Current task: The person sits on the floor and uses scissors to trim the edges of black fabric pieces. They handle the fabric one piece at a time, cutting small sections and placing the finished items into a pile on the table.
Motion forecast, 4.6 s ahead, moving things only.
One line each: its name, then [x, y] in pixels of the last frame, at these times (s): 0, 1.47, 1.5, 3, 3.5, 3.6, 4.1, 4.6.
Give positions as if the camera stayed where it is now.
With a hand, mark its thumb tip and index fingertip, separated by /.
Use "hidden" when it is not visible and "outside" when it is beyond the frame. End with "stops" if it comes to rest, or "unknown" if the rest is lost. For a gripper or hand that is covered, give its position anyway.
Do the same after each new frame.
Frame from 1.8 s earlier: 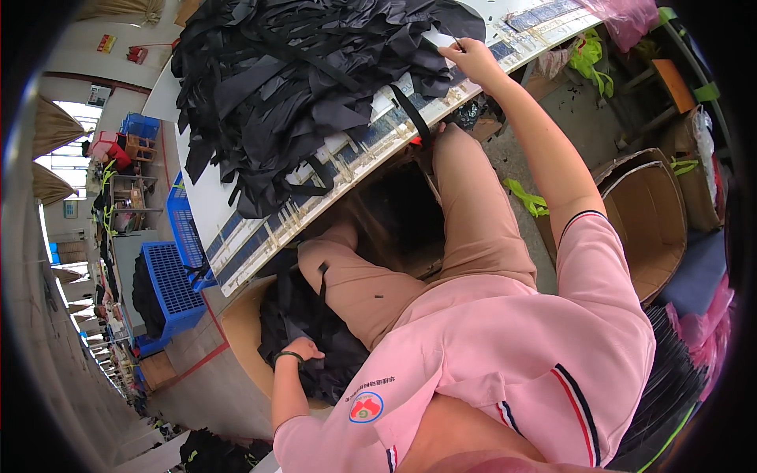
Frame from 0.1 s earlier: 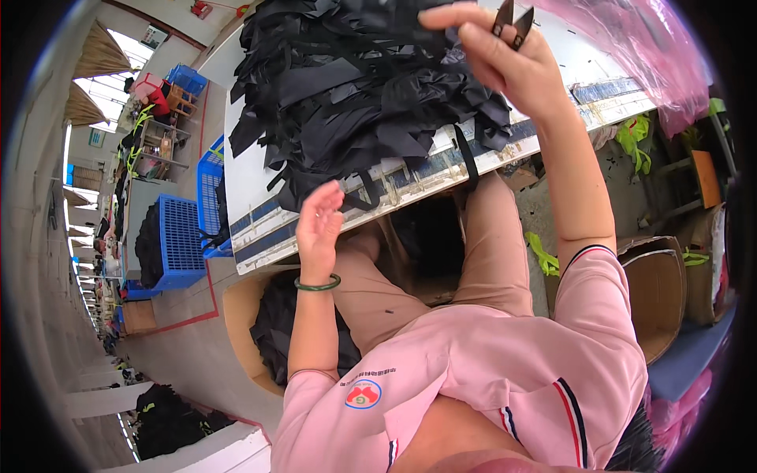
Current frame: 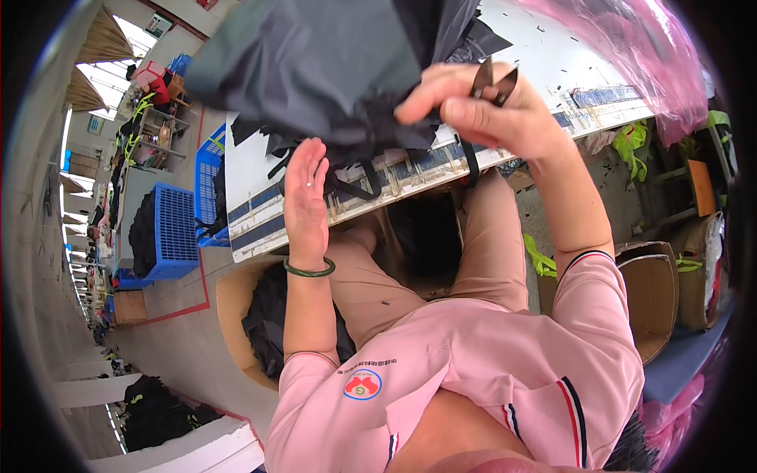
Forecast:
small thread snips: [493, 85] [434, 217] [436, 216] [419, 204] [419, 202] [418, 206] [422, 215] [405, 236]
black fabric piece with stitched tab: [331, 65] [377, 234] [379, 233] [406, 252] [404, 258] [406, 261] [384, 233] [400, 224]
left hand: [319, 202]/[310, 148] [390, 243]/[378, 229] [389, 243]/[378, 230] [400, 250]/[395, 240] [393, 246]/[389, 238] [393, 252]/[391, 241] [377, 234]/[372, 221] [389, 236]/[385, 227]
right hand: [447, 103]/[416, 110] [405, 231]/[401, 214] [407, 231]/[403, 213] [400, 228]/[408, 221] [401, 224]/[404, 228] [403, 229]/[406, 233] [412, 236]/[422, 229] [392, 254]/[414, 258]

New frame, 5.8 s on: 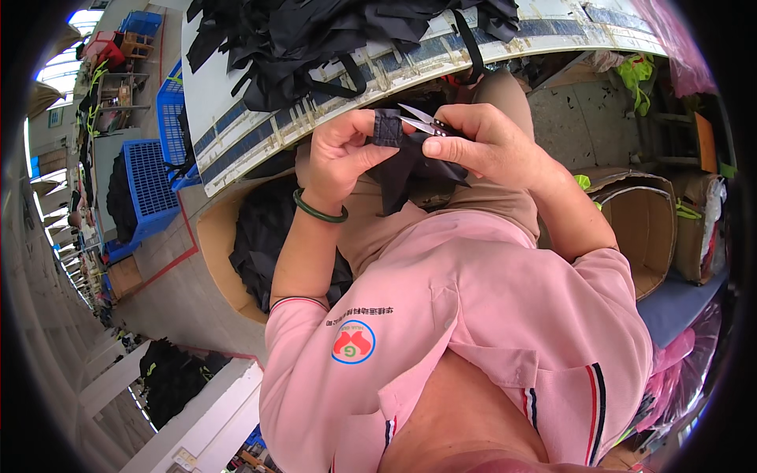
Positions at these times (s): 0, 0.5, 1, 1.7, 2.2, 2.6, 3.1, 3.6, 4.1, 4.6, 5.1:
small thread snips: [427, 124] [428, 138] [436, 148] [431, 172] [433, 178] [434, 179] [436, 182] [442, 160] [429, 135] [430, 133] [436, 135]
black fabric piece with stitched tab: [405, 160] [415, 177] [417, 186] [395, 219] [396, 222] [394, 225] [395, 227] [398, 219] [412, 157] [419, 170] [421, 164]
left hand: [394, 150]/[394, 134] [403, 165]/[408, 142] [400, 178]/[405, 167] [380, 195]/[398, 189] [382, 198]/[400, 195] [389, 206]/[403, 200] [391, 207]/[409, 201] [401, 192]/[416, 182] [406, 139]/[409, 122] [411, 144]/[412, 129] [414, 145]/[415, 130]
right hand: [423, 149]/[446, 156] [425, 169]/[454, 151] [436, 177]/[452, 160] [442, 205]/[458, 174] [443, 209]/[464, 178] [444, 208]/[466, 180] [446, 212]/[469, 181] [447, 192]/[467, 166] [427, 163]/[454, 136] [428, 163]/[457, 139] [438, 157]/[464, 137]

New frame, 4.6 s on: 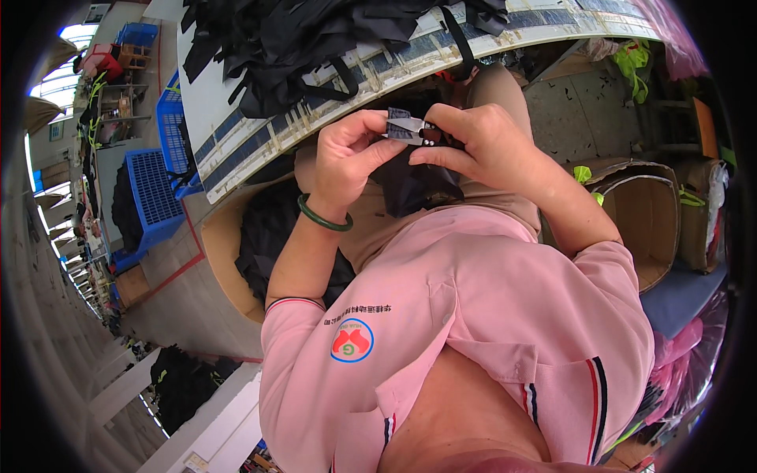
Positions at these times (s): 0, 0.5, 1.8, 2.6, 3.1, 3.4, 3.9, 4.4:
small thread snips: [418, 131] [424, 133] outside [510, 1] [564, 6] outside outside [393, 239]
black fabric piece with stitched tab: hidden hidden hidden outside [382, 109] [369, 84] [379, 73] [474, 148]
left hand: [400, 143]/[400, 129] [403, 144]/[403, 129] [329, 220]/[325, 216] [407, 142]/[408, 135] [366, 107]/[324, 17] [289, 102]/[291, 67] [305, 118]/[299, 98] [401, 157]/[444, 152]
right hand: [418, 162]/[446, 136] [428, 154]/[454, 134] outside outside [520, 79]/[474, 66] outside outside [399, 214]/[384, 215]

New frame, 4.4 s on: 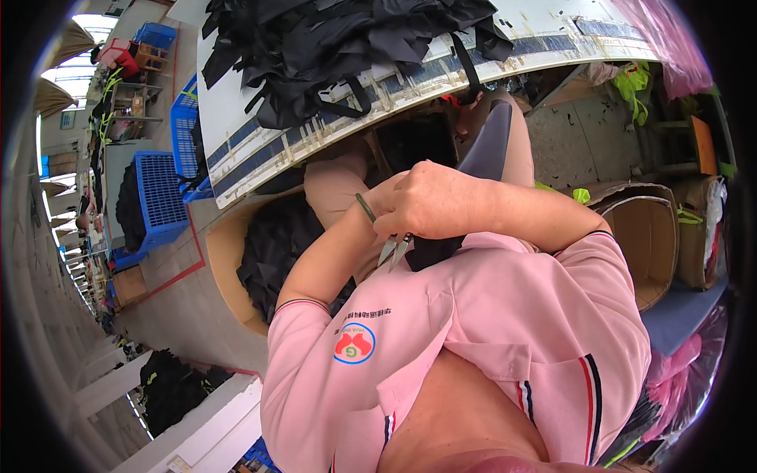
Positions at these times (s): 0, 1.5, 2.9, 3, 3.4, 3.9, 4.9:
small thread snips: [397, 247] [427, 193] [441, 121] [435, 118] [459, 95] [479, 101] [462, 142]
black fabric piece with stitched tab: [475, 166] [371, 145] [355, 172] [362, 173] [381, 164] [382, 143] [391, 183]
left hand: [409, 172]/[449, 170] [351, 142]/[351, 126] [387, 150]/[371, 118] [396, 151]/[381, 114] [304, 168]/[347, 141] [302, 150]/[285, 139] [387, 174]/[383, 161]
right hand: [405, 224]/[390, 223] [419, 184]/[407, 172] [412, 137]/[410, 127] [408, 138]/[401, 127] [418, 121]/[428, 114] [427, 128]/[440, 99] [436, 155]/[440, 143]

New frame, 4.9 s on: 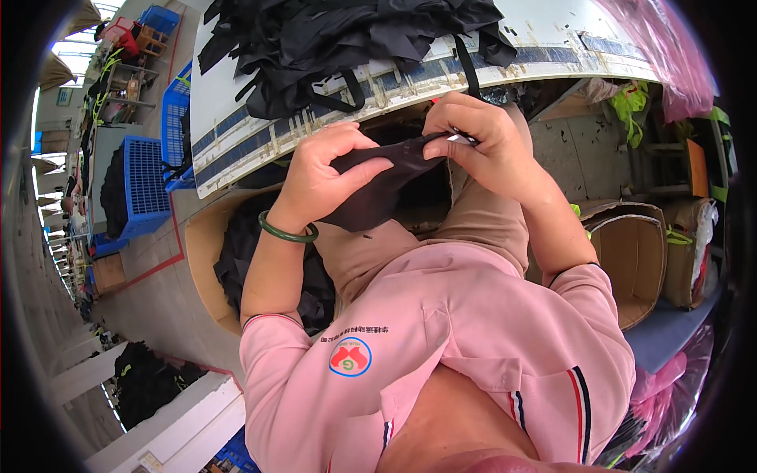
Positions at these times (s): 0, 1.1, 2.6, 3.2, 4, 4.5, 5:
small thread snips: [461, 138] [447, 114] [408, 155] [419, 158] [429, 170] [428, 173] [434, 176]
black fabric piece with stitched tab: [381, 177] [416, 159] [412, 139] [401, 148] [410, 186] [413, 192] [414, 201]
left hand: [377, 168]/[374, 154] [399, 162]/[393, 155] [398, 160]/[392, 150] [401, 169]/[397, 159] [390, 186]/[393, 171] [397, 190]/[403, 174] [400, 201]/[405, 188]
right hand: [433, 151]/[438, 138] [411, 138]/[412, 132] [400, 181]/[425, 179] [407, 176]/[428, 184] [427, 199]/[447, 184] [428, 200]/[448, 181] [430, 201]/[452, 189]

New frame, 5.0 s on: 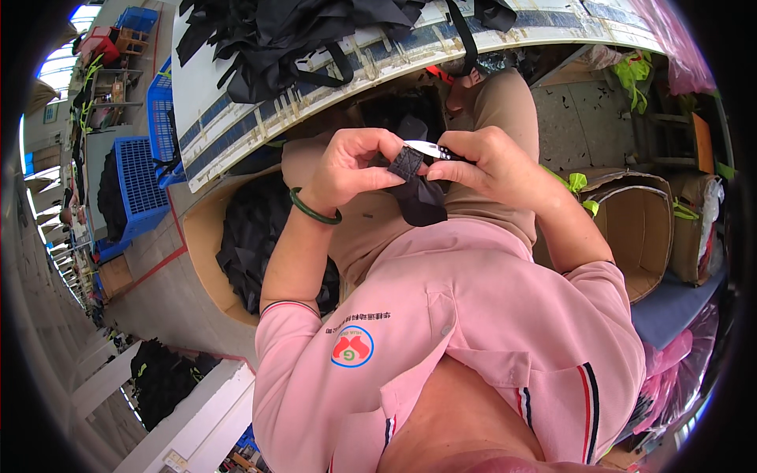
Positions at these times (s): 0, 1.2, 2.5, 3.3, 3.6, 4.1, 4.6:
small thread snips: [434, 151] [429, 178] [426, 144] [428, 147] [450, 116] [425, 124] [437, 127]
black fabric piece with stitched tab: [414, 181] [400, 222] [415, 163] [417, 165] [362, 153] hidden hidden
left hand: [398, 182]/[402, 167] [394, 204]/[410, 200] [405, 152]/[405, 138] [406, 150]/[407, 136] [321, 191]/[316, 185] [276, 111]/[266, 104] [332, 117]/[328, 118]
right hand: [432, 181]/[454, 165] [438, 204]/[459, 178] [423, 174]/[453, 152] [428, 168]/[461, 151] [443, 140]/[463, 123] [419, 141]/[432, 124] [418, 136]/[426, 133]

